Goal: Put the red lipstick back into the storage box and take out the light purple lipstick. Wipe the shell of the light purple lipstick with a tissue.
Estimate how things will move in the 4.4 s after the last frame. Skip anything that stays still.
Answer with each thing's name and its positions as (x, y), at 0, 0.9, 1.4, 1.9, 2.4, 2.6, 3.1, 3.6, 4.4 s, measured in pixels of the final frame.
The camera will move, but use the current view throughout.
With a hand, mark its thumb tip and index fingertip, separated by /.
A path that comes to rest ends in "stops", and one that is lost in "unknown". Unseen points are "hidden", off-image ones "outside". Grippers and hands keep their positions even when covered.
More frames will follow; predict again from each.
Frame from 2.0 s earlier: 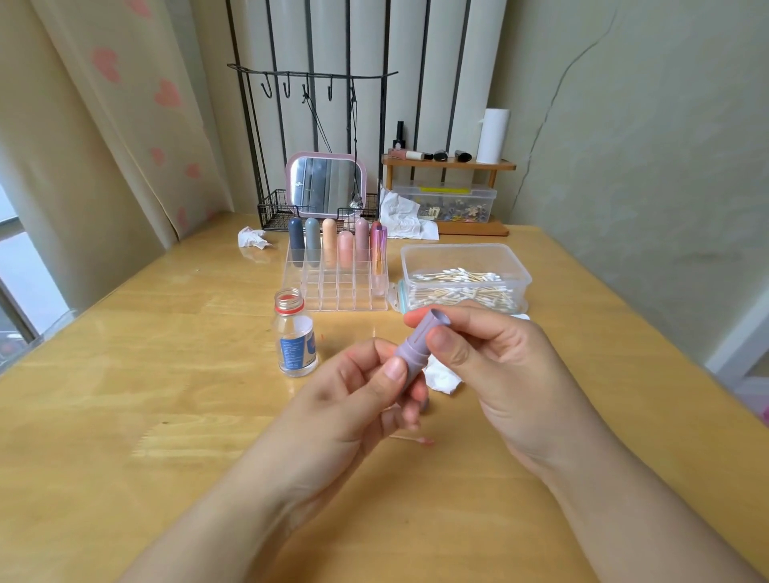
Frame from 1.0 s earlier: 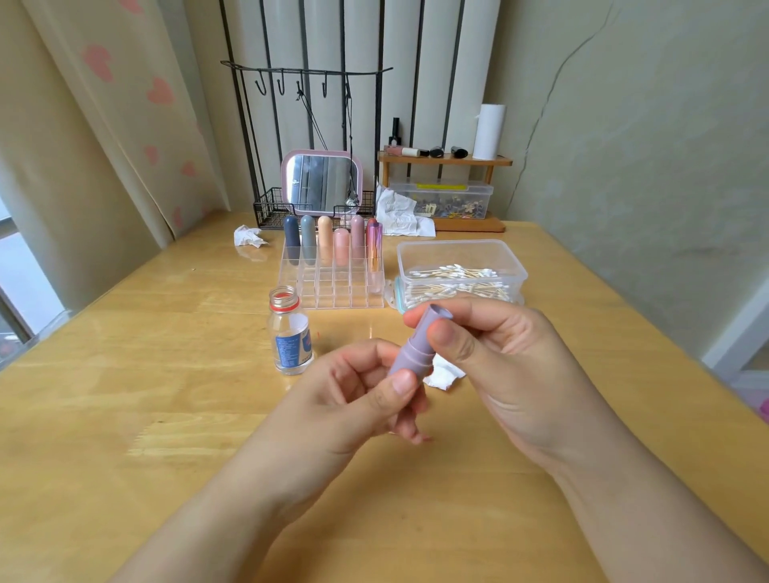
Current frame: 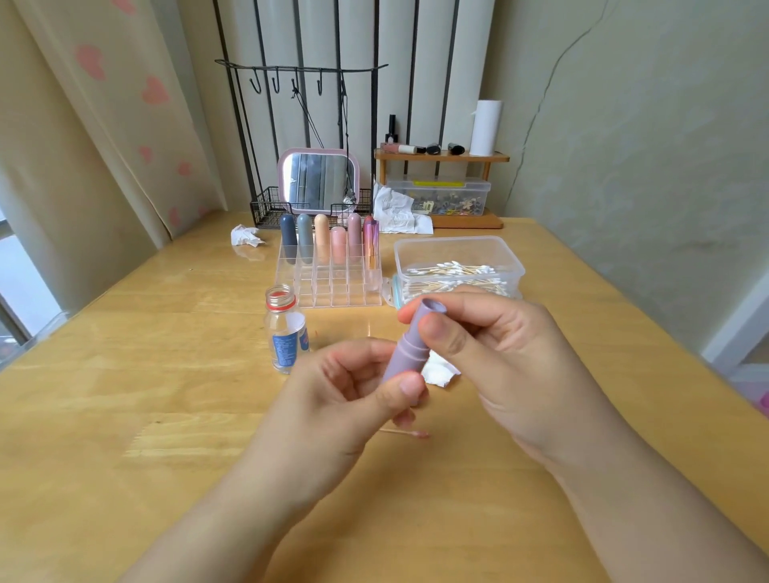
light purple lipstick: (412, 345) (408, 336) (416, 331) (392, 328) (360, 331) (373, 332) (367, 317) (380, 320) (403, 336)
lipstick-stained white tissue: (440, 369) (440, 369) (440, 369) (440, 369) (440, 369) (434, 362) (400, 347) (426, 369) (429, 373)
left hand: (448, 387)/(434, 380) (426, 386)/(397, 366) (426, 372)/(419, 366) (388, 333)/(415, 358) (364, 340)/(372, 353) (388, 336)/(382, 350) (378, 328)/(396, 335) (390, 336)/(395, 343) (416, 348)/(415, 356)
right hand: (419, 313)/(403, 333) (425, 318)/(397, 325) (421, 305)/(393, 321) (429, 304)/(400, 307) (456, 342)/(454, 299) (454, 338)/(453, 335) (402, 341)/(411, 302) (422, 341)/(428, 339) (410, 322)/(390, 358)

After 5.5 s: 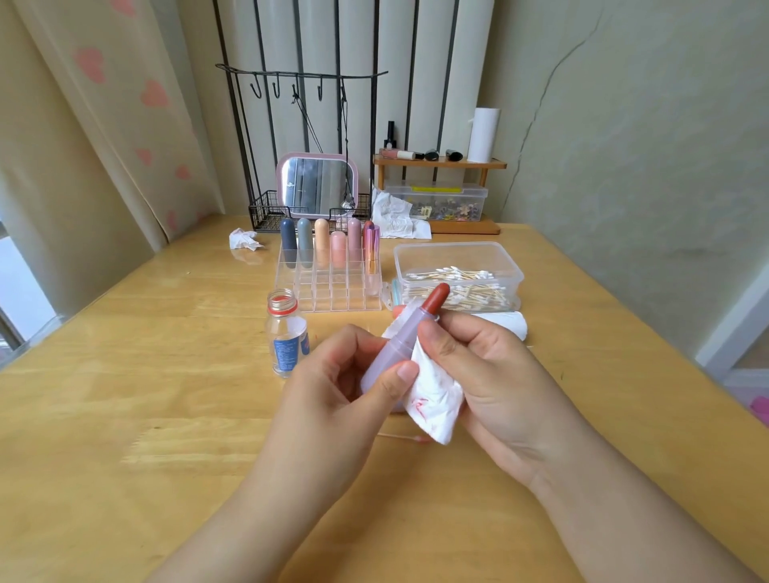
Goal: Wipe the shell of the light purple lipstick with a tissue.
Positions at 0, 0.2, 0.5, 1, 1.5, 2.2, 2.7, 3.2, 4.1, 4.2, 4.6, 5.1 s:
light purple lipstick: (401, 343) (404, 342) (411, 334) (407, 330) (410, 334) (424, 323) (425, 323) (419, 320) (413, 327) (418, 324) stops
lipstick-stained white tissue: (433, 385) (434, 385) (443, 381) (435, 372) (442, 378) (446, 370) (445, 368) (441, 377) (424, 380) stops
left hand: (430, 357)/(403, 368) (427, 348)/(401, 369) (406, 359)/(395, 362) (397, 357)/(389, 359) (413, 363)/(396, 364) (416, 361)/(408, 370) (405, 348)/(408, 396) (404, 354)/(405, 355) (404, 371)/(386, 347) (413, 367)/(389, 343) (408, 360)/(399, 359) (401, 354)/(393, 353)
right hand: (416, 331)/(390, 343) (415, 325)/(390, 344) (420, 307)/(398, 345) (423, 321)/(389, 332) (421, 313)/(395, 333) (436, 305)/(414, 320) (438, 307)/(408, 317) (429, 312)/(401, 327) (423, 323)/(389, 324) (424, 314)/(394, 326) (418, 312)/(391, 328) (423, 321)/(393, 329)

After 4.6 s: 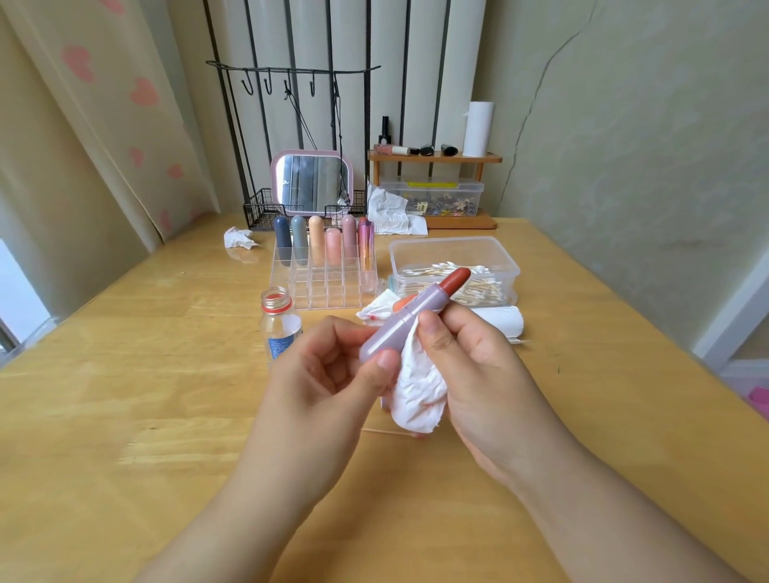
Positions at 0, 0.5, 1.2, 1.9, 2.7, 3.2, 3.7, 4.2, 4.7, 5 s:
light purple lipstick: (410, 319) (408, 318) (405, 320) (403, 321) (402, 324) (400, 334) (339, 326) (337, 367) (333, 364) (338, 337)
light purple lipstick cap: (397, 400) (397, 400) (397, 400) (397, 400) (397, 400) (397, 400) (397, 400) (397, 400) (411, 370) (413, 361)
lipstick-stained white tissue: (418, 375) (420, 374) (412, 377) (419, 377) (417, 380) (432, 373) (452, 339) (415, 355) (409, 343) (410, 336)
left hand: (401, 356)/(392, 355) (394, 350)/(386, 349) (399, 370)/(380, 345) (407, 364)/(382, 346) (401, 363)/(381, 358) (410, 359)/(408, 352) (348, 343)/(355, 340) (347, 378)/(345, 371) (349, 381)/(338, 372) (335, 382)/(314, 359)
right hand: (411, 307)/(384, 324) (416, 317)/(386, 326) (412, 320)/(383, 326) (403, 312)/(385, 329) (408, 319)/(384, 332) (425, 312)/(395, 327) (449, 322)/(434, 326) (408, 373)/(394, 352) (402, 376)/(399, 353) (405, 371)/(401, 352)

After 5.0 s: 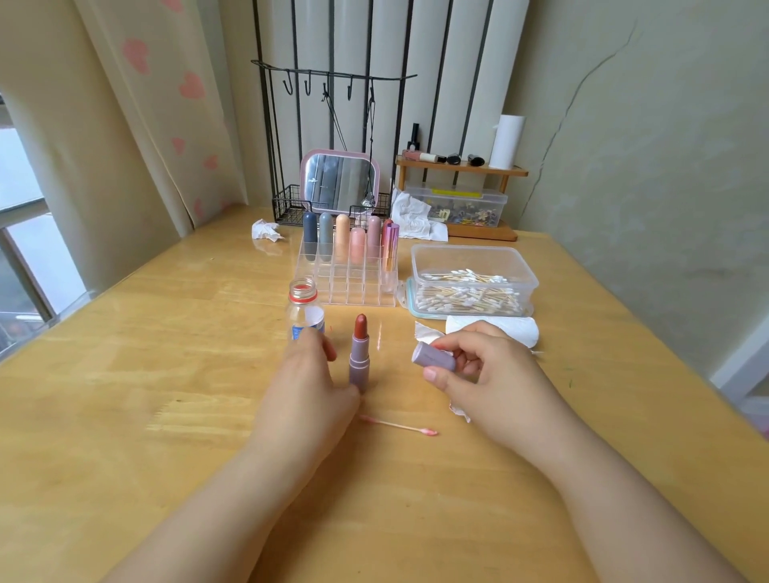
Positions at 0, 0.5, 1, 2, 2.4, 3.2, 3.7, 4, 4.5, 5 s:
light purple lipstick cap: (434, 357) (423, 355) (408, 362) (428, 390) (433, 395) (452, 384) (442, 384) (444, 386) (439, 386) (437, 385)
lipstick-stained white tissue: (429, 335) (410, 375) (476, 350) (484, 432) (470, 454) (469, 423) (466, 416) (464, 422) stops
left hand: (352, 374)/(334, 350) (434, 368)/(423, 351) (439, 363)/(425, 350) (470, 420)/(446, 377) (463, 424)/(457, 385) (444, 374)/(436, 373) (435, 348)/(428, 377) (448, 408)/(427, 388) (449, 403)/(436, 389) (447, 402)/(436, 376)
right hand: (421, 369)/(419, 351) (414, 384)/(412, 345) (473, 336)/(480, 335) (447, 386)/(458, 366) (434, 396)/(444, 425) (452, 387)/(468, 399) (453, 388)/(464, 396) (451, 388)/(464, 397) stops

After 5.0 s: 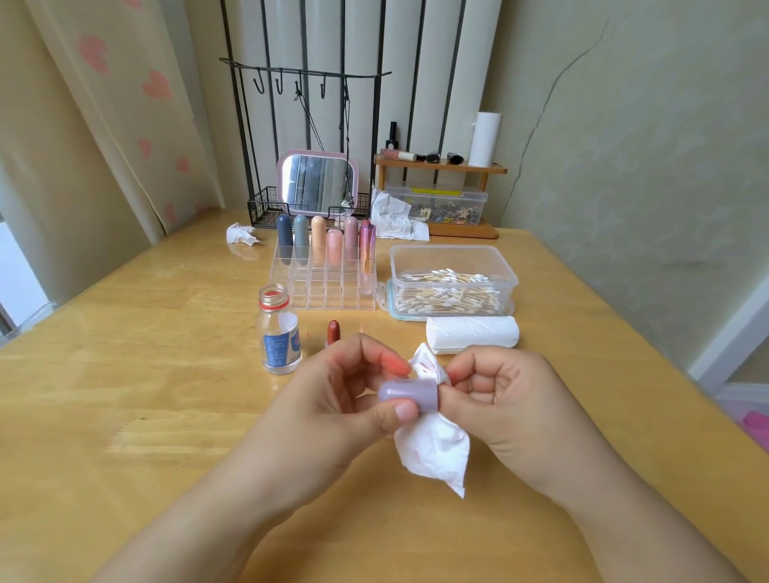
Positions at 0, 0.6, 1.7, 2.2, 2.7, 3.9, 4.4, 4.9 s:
light purple lipstick cap: (407, 396) (410, 390) (376, 384) (337, 413) (311, 401) hidden hidden hidden
lipstick-stained white tissue: (433, 435) (431, 432) (467, 358) (424, 375) (415, 384) stops
pink-stained cotton swab: (380, 438) (380, 438) (380, 438) (380, 438) (355, 438) (376, 433) stops
left hand: (419, 412)/(409, 385) (417, 416)/(405, 389) (385, 382)/(379, 378) (347, 405)/(335, 397) (311, 394)/(294, 385) (332, 347)/(321, 365) (332, 349)/(322, 366) (313, 336)/(297, 358)
right hand: (420, 397)/(431, 407) (418, 395)/(432, 399) (469, 349)/(463, 349) (435, 397)/(412, 392) (374, 439)/(372, 436) (423, 293)/(423, 290) (419, 306)/(418, 305) (425, 223)/(418, 221)

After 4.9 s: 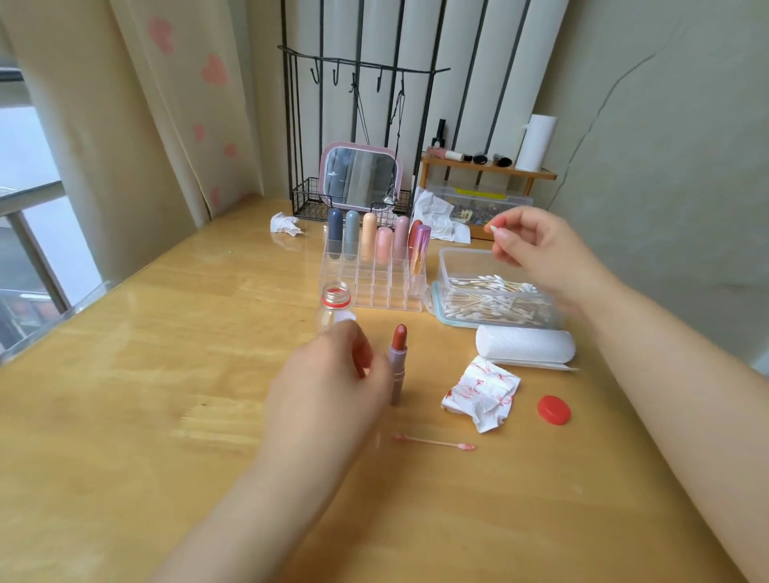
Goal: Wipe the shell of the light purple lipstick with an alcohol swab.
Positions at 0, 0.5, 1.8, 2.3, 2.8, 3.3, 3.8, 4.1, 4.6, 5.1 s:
light purple lipstick: (396, 365) (396, 365) (396, 365) (396, 365) (396, 365) (396, 365) (396, 365) (394, 364) (415, 328) (459, 328)
white cotton swab: (495, 231) (462, 325) (415, 295) (402, 292) (461, 272) (484, 343) (499, 349) (495, 351) (519, 326) (561, 336)
small clear bottle with blue label: (336, 313) (336, 332) (356, 304) (345, 302) (301, 309) (306, 333) (329, 336) stops
left hand: (384, 340)/(369, 361) (353, 336)/(318, 296) (356, 330)/(354, 273) (351, 331)/(347, 275) (320, 310)/(296, 284) (320, 331)/(292, 312) (373, 357)/(365, 325) (409, 374)/(388, 346) (432, 350)/(426, 352) (470, 365)/(473, 357)
right hand: (491, 230)/(486, 228) (469, 334)/(462, 337) (431, 283)/(413, 288) (416, 287)/(397, 286) (479, 273)/(472, 270) (495, 359)/(479, 342) (501, 356)/(481, 353) (495, 358)/(479, 356) (518, 327)/(511, 336) (544, 338)/(530, 340)

